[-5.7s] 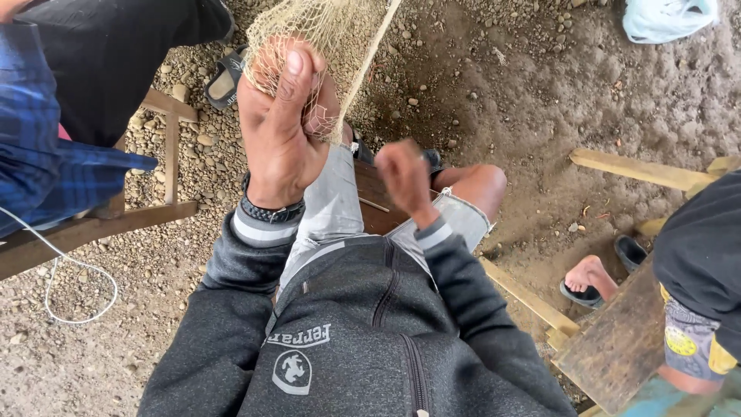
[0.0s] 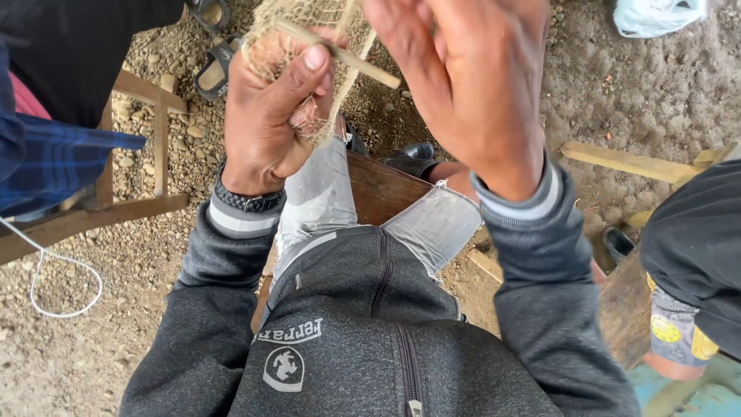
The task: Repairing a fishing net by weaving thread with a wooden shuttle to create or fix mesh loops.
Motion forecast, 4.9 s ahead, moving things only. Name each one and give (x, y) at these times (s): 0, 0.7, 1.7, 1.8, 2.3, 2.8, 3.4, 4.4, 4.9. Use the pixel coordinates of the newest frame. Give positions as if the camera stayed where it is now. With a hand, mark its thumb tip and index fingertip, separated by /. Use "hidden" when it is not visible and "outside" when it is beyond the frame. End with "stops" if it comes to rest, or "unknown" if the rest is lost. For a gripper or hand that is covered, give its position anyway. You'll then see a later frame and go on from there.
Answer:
beige fishing net: (307, 41) (331, 47) (321, 48) (325, 50) (343, 53) (337, 53) (344, 51) (401, 53) (375, 42)
flat wooden gauge stick: (342, 54) (342, 65) (344, 86) (351, 88) (365, 106) (366, 109) (382, 87) (426, 96) (401, 78)
thin wooden netting shuttle: hidden hidden hidden (376, 143) (377, 166) (377, 192) hidden (421, 154) (424, 146)
left hand: (324, 52)/(334, 53) (324, 62)/(346, 55) (322, 65)/(333, 58) (330, 69)/(341, 63) (353, 95)/(357, 82) (342, 92)/(350, 82) (357, 68)/(374, 78) (418, 69)/(427, 91) (387, 50)/(402, 65)

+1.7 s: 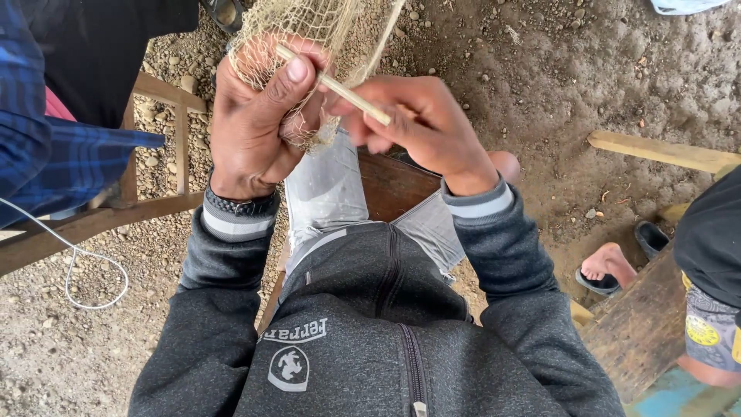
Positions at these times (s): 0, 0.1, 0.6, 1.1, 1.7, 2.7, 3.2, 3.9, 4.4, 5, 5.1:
beige fishing net: (307, 46) (310, 48) (330, 50) (325, 51) (331, 48) (391, 47) (364, 38) (368, 30) (380, 38) (396, 31) (396, 37)
flat wooden gauge stick: (333, 85) (341, 86) (354, 104) (357, 107) (371, 84) (418, 92) (393, 74) (406, 28) (406, 46) (427, 70) (427, 76)
thin wooden netting shuttle: hidden (370, 141) (369, 165) (368, 192) hidden (416, 152) (420, 143) (425, 131) (431, 108) hidden hidden
left hand: (308, 64)/(320, 56) (317, 68)/(329, 61) (342, 94)/(347, 80) (330, 91)/(341, 80) (344, 66)/(365, 75) (407, 64)/(421, 86) (376, 45)/(395, 60) (397, 32)/(419, 27) outside (417, 41)/(417, 61) (416, 50)/(432, 57)
right hand: (373, 97)/(339, 108) (380, 102)/(367, 103) (406, 142)/(391, 145) (392, 170)/(376, 166) (365, 156)/(353, 132) (468, 76)/(454, 71) (450, 57)/(434, 56) (428, 68)/(418, 57) (440, 61)/(423, 55) (443, 82)/(435, 73) (443, 83)/(436, 74)

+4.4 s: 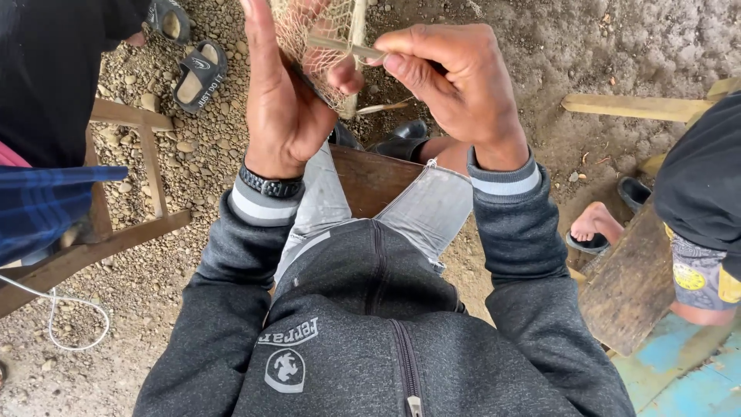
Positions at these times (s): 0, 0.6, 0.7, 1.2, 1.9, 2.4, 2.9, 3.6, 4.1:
beige fishing net: (318, 41) (332, 33) (333, 39) (317, 52) (311, 45) (316, 42) (307, 42) (279, 57) (297, 62)
flat wooden gauge stick: (345, 47) (373, 69) (373, 75) (356, 82) (359, 76) (358, 82) (345, 71) (323, 80) (321, 107)
thin wooden netting shuttle: (382, 108) hidden hidden hidden (390, 193) (374, 214) (357, 238) (337, 137) (321, 51)
left hand: (259, 6)/outside (354, 41)/(361, 61) (355, 50)/(377, 54) (337, 77)/(349, 60) (325, 58)/(367, 79) (331, 54)/(360, 89) (310, 57)/(341, 73) (294, 64)/(334, 73) (297, 82)/(323, 92)
right hand: (382, 59)/(366, 54) (391, 79)/(383, 70) (391, 79)/(384, 70) (382, 92)/(377, 83) (384, 125)/(375, 132) (432, 66)/(418, 79) (358, 262)/(343, 255) (695, 271)/(655, 247) (424, 36)/(419, 56)

